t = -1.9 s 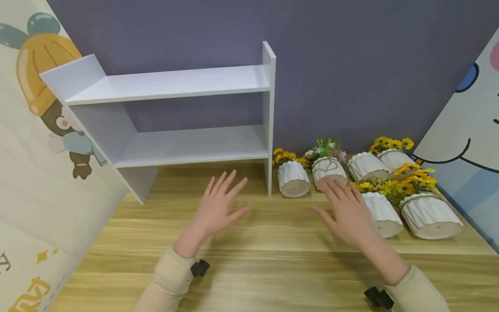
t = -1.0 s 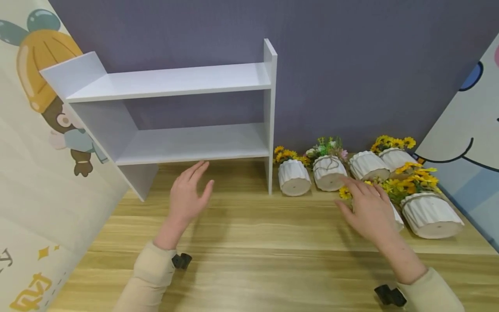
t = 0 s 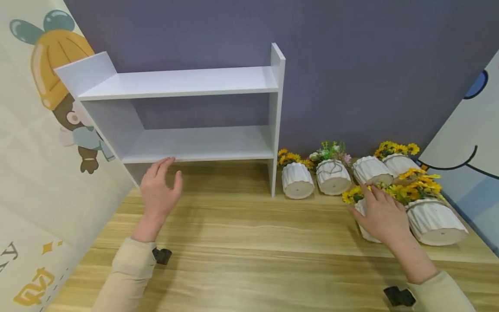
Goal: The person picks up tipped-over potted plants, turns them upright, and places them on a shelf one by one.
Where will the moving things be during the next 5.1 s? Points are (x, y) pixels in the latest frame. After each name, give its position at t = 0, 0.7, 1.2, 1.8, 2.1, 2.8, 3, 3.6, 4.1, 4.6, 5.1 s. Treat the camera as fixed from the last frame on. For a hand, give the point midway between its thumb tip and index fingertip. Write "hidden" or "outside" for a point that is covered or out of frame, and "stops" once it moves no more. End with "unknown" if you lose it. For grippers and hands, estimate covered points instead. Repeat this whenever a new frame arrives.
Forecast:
white ribbed pot with yellow daisies and a red rose: (376, 214) (376, 214) (376, 214) (376, 214) (377, 215) (377, 217) (376, 217) (373, 219) (366, 219) (359, 215) (354, 209)
left hand: (175, 165) (152, 165) (140, 163) (127, 162) (124, 158) (120, 155) stops
right hand: (358, 197) (363, 197) (366, 198) (370, 203) (373, 204) (374, 208) (373, 209) (370, 211) (365, 211) (364, 210) (356, 200)

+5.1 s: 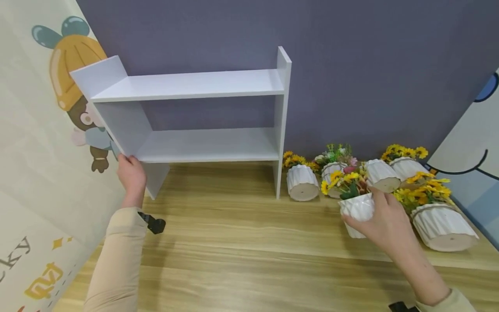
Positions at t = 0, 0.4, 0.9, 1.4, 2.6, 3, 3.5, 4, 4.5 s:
white ribbed pot with yellow daisies and a red rose: (359, 211) (350, 206) (340, 200) (326, 188) (297, 169) (286, 162) (272, 150) (255, 126) (247, 101)
left hand: (127, 155) (127, 156) (130, 158) (129, 157) (117, 145) stops
right hand: (362, 203) (353, 198) (340, 192) (327, 183) (298, 161) (288, 157) (274, 143) (256, 121) (247, 93)

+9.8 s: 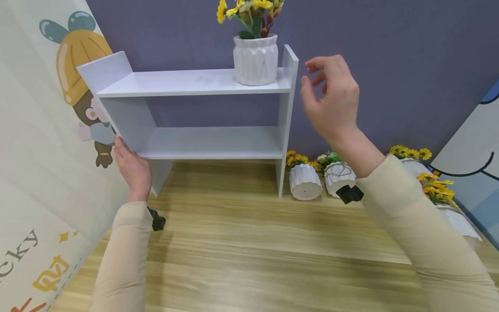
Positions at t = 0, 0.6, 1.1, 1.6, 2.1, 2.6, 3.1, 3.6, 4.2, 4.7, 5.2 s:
white twine-tied pot with yellow and orange daisies: (456, 219) (456, 219) (456, 219) (456, 219) (456, 219) (456, 219) (456, 219) (456, 219) (456, 219) (435, 216) (433, 216)
right hand: (310, 67) (342, 98) (365, 120) (387, 139) (404, 156) (418, 172) (427, 189) (432, 206) (432, 215) (433, 218) (439, 219)

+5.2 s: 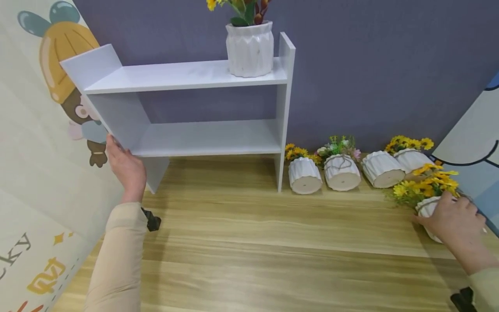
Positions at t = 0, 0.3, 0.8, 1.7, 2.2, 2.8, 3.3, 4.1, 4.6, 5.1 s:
white twine-tied pot with yellow and orange daisies: (442, 213) (440, 214) (441, 216) (445, 213) (441, 210) (429, 208) (433, 212) (436, 217) stops
right hand: (442, 212) (443, 213) (445, 213) (453, 208) (452, 206) (439, 205) (446, 210) (472, 224) (439, 218) (437, 214)

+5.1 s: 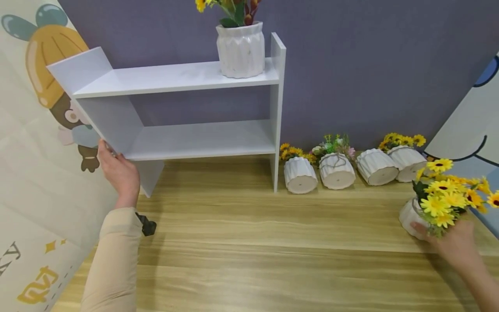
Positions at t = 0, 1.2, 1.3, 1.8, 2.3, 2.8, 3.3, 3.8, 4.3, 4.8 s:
white twine-tied pot with yellow and orange daisies: (429, 213) (414, 198) (411, 194) (387, 178) (369, 166) (345, 162) (327, 156) (296, 141) (253, 120) (231, 103)
right hand: (430, 210) (423, 195) (422, 192) (406, 174) (386, 155) (357, 155) (340, 144) (310, 127) (264, 106) (236, 85)

